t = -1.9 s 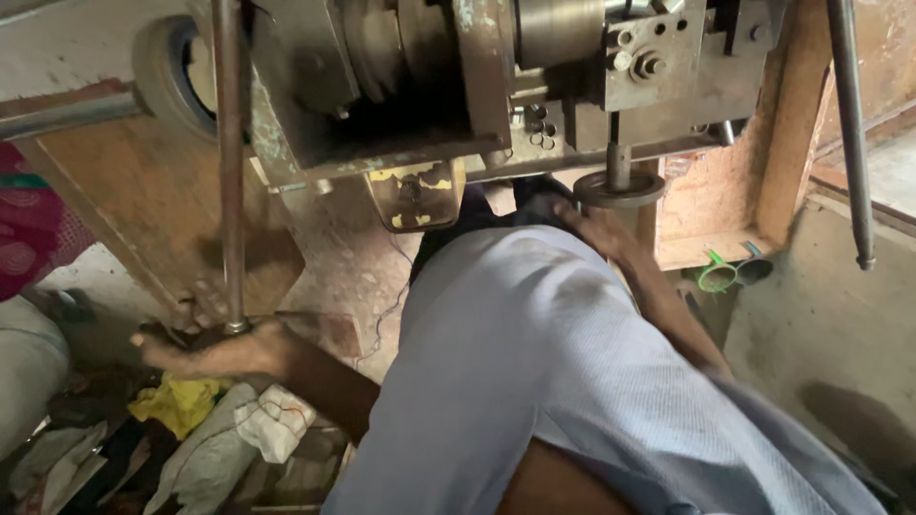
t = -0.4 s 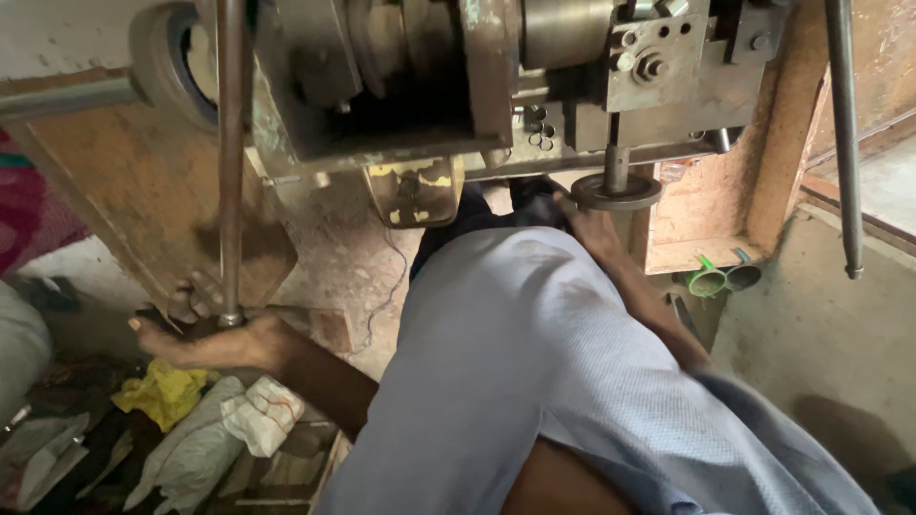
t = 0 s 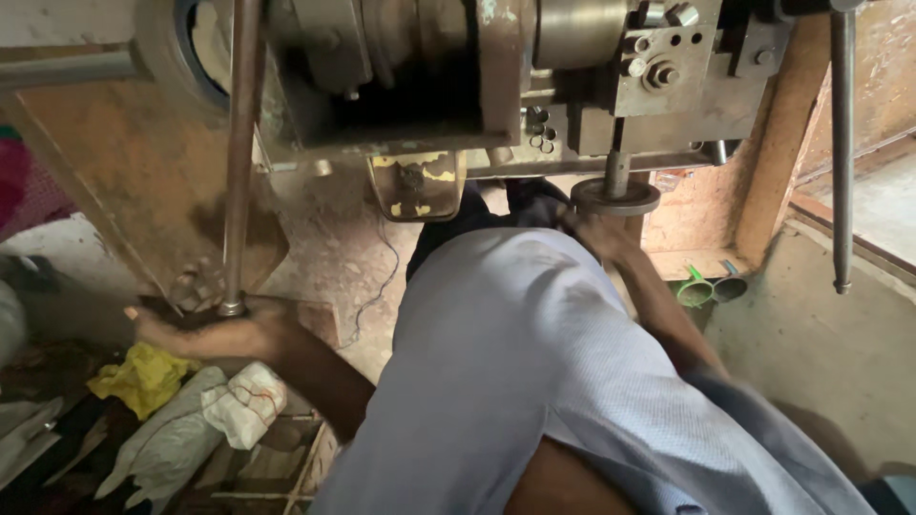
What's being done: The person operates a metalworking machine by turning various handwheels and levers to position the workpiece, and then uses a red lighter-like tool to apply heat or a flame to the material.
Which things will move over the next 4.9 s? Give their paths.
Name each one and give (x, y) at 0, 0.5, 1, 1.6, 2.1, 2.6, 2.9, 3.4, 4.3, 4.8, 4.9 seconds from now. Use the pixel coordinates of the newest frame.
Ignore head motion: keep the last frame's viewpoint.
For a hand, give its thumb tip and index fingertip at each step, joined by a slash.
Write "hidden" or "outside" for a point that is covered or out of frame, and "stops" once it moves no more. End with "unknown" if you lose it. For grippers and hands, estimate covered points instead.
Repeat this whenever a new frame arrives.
left hand: (233, 282)/(143, 320) (186, 310)/(148, 295) (114, 318)/(155, 292) (126, 327)/(139, 292) (135, 320)/(146, 283) (136, 343)/(116, 313) (260, 309)/(136, 319) (125, 319)/(146, 287) (242, 302)/(130, 298) (246, 288)/(128, 317) (260, 300)/(128, 317)
right hand: (579, 220)/(579, 209) (619, 226)/(607, 235) (671, 197)/(633, 195) (678, 188)/(634, 215) (627, 229)/(618, 230) (574, 218)/(578, 202) (601, 198)/(601, 193) (689, 186)/(642, 206) (640, 217)/(630, 219) (591, 203)/(581, 186) (581, 223)/(575, 211)

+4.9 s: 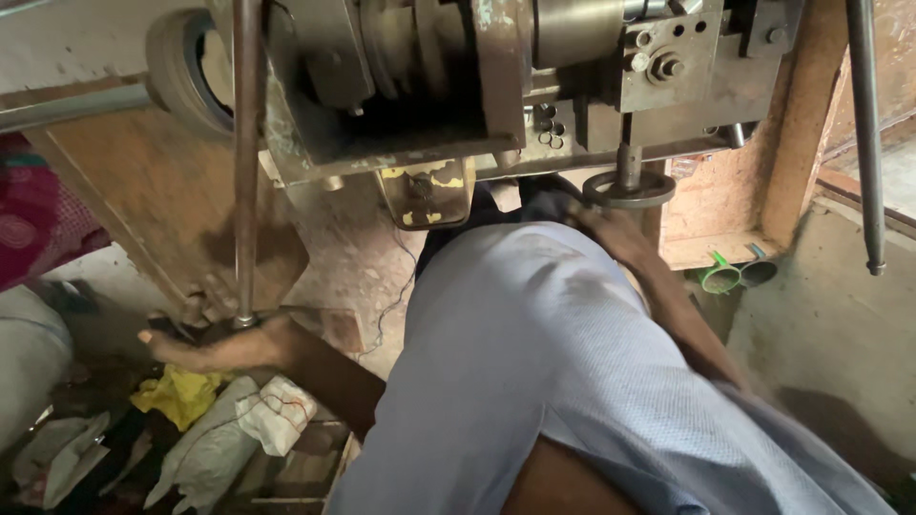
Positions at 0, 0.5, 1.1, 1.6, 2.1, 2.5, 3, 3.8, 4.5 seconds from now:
round metal handwheel: (630, 187) (626, 188) (623, 188) (632, 182) (626, 174) (633, 184) (610, 171) (626, 193) (623, 195)
long brownish steel lever: (246, 162) (244, 162) (241, 163) (253, 197) (251, 217) (264, 205) (226, 201) (247, 156) (241, 154)
left hand: (275, 313)/(150, 336) (155, 341)/(167, 310) (241, 309)/(156, 333) (204, 304)/(154, 324) (152, 355)/(158, 323) (142, 329)/(166, 297) (218, 304)/(152, 370) (171, 353)/(153, 322) (158, 368)/(147, 340)
right hand: (592, 219)/(585, 207) (649, 192)/(628, 202) (701, 173)/(655, 205) (634, 200)/(641, 191) (597, 179)/(590, 176) (598, 198)/(599, 181) (683, 155)/(635, 162) (585, 211)/(580, 196) (589, 210)/(584, 199)

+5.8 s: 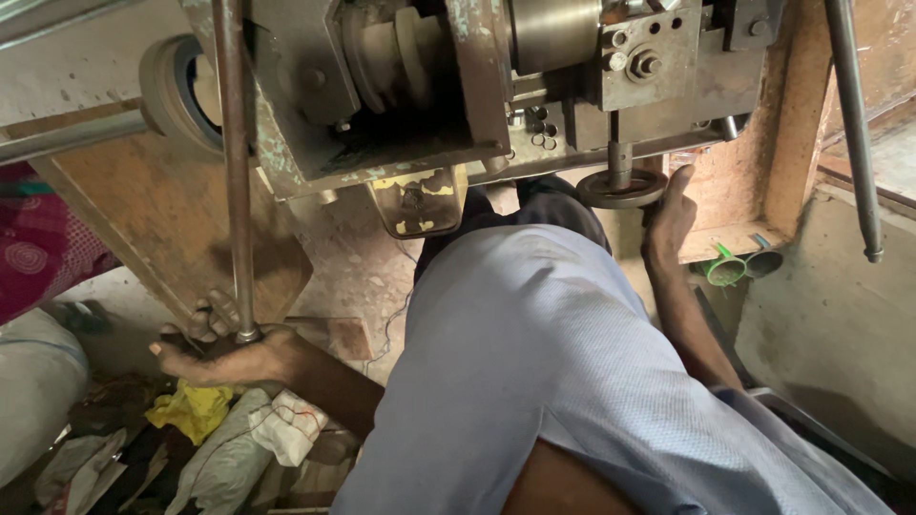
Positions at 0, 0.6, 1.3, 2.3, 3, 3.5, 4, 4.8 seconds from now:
long brownish steel lever: (236, 169) (238, 170) (234, 169) (238, 172) (253, 179) (239, 173) stops
left hand: (148, 350)/(168, 324) (156, 346)/(177, 319) (235, 323)/(151, 334) (160, 347)/(175, 317) (256, 319)/(191, 349) (153, 350)/(173, 322) (276, 322)/(162, 345) (241, 316)/(166, 332)
right hand: (688, 167)/(652, 204) (598, 225)/(595, 232) (619, 185)/(626, 170) (659, 175)/(634, 199) (604, 189)/(599, 184) (640, 198)/(632, 187) (692, 172)/(645, 185) (601, 190)/(599, 188)

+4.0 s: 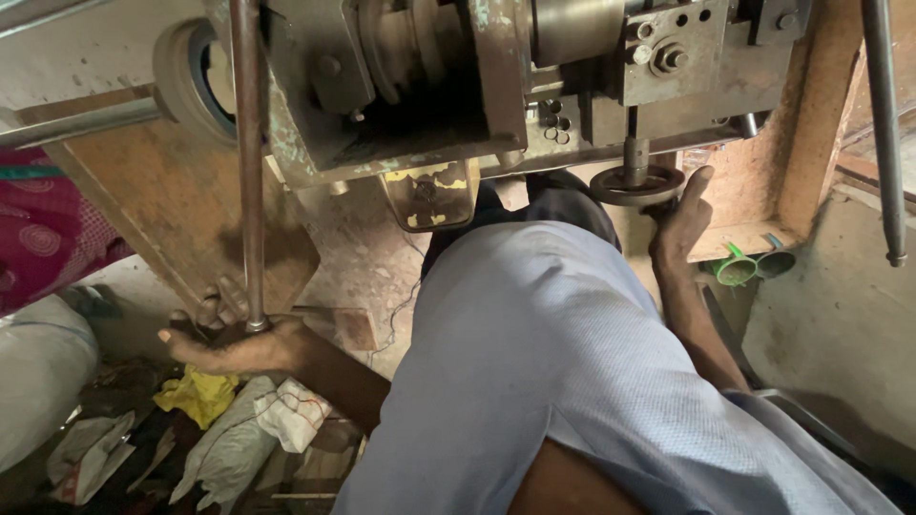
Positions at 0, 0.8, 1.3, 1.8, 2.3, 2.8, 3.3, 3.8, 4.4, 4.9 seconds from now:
left hand: (289, 317)/(176, 339) (255, 312)/(181, 327) (261, 310)/(204, 345) (287, 321)/(171, 333) (289, 320)/(175, 334) (269, 319)/(174, 336) (182, 342)/(182, 312) (288, 318)/(166, 332) (258, 309)/(169, 328) (268, 318)/(170, 335)
right hand: (711, 172)/(662, 184) (616, 189)/(614, 186) (614, 192)/(614, 179) (651, 191)/(647, 176) (717, 170)/(663, 182) (688, 175)/(654, 202) (633, 217)/(624, 230) (613, 212)/(608, 211) (701, 175)/(655, 179) (716, 164)/(675, 192)

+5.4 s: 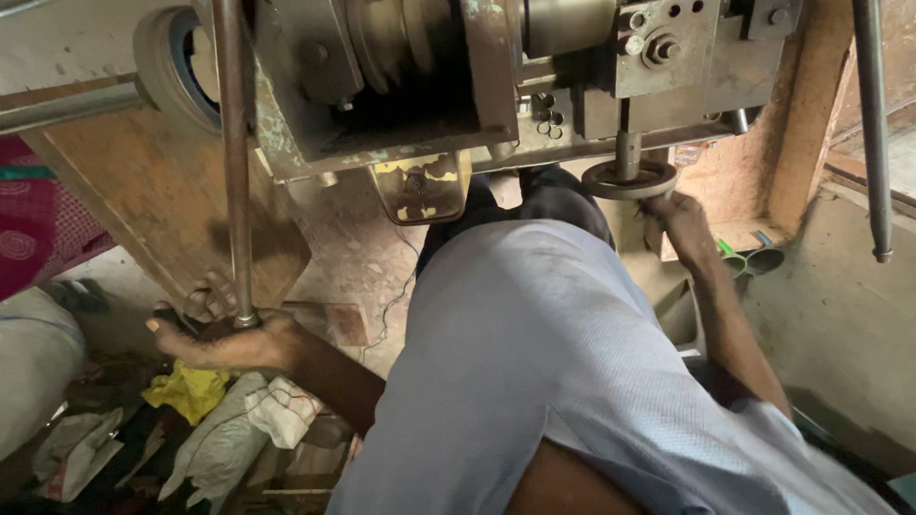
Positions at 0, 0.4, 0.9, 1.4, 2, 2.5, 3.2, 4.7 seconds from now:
long brownish steel lever: (236, 162) (248, 164) (241, 163) (239, 163) (242, 171) (256, 174) (243, 166) (255, 173)
left hand: (261, 323)/(155, 316) (243, 316)/(177, 335) (188, 333)/(157, 315) (195, 320)/(161, 310) (250, 317)/(168, 333) (256, 306)/(199, 350) (252, 324)/(167, 344) (252, 306)/(190, 348)
right hand: (651, 198)/(641, 204) (614, 189)/(611, 177) (590, 207)/(590, 189) (710, 165)/(660, 190) (585, 192)/(592, 187) (612, 190)/(611, 186) (611, 196)/(604, 202) (605, 190)/(596, 176)

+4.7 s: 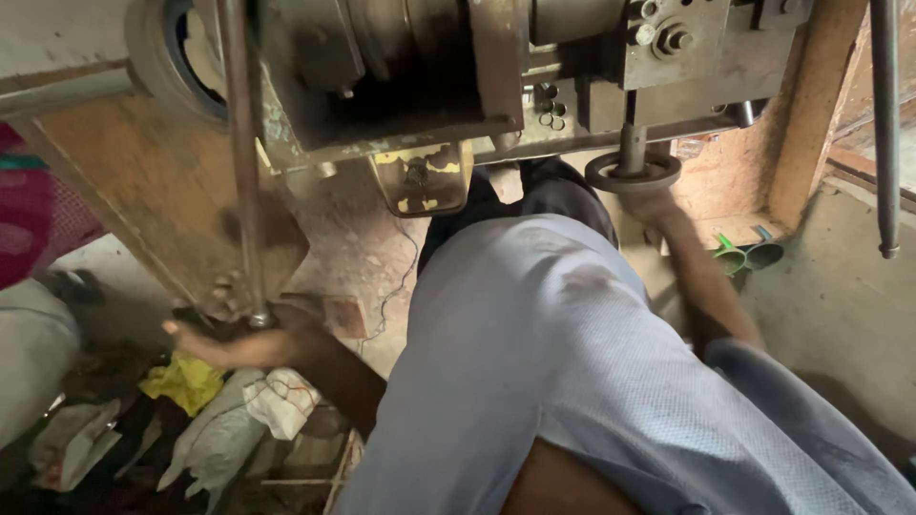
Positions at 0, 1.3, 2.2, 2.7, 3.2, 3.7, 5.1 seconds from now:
left hand: (243, 299)/(180, 342) (158, 337)/(154, 305) (262, 330)/(167, 312) (154, 340)/(160, 309) (268, 315)/(156, 323) (267, 308)/(159, 317) (156, 337)/(142, 308)
right hand: (604, 182)/(595, 168) (712, 164)/(661, 189) (595, 195)/(593, 199) (634, 201)/(627, 200) (689, 167)/(644, 170) (710, 159)/(663, 191) (658, 182)/(648, 162)

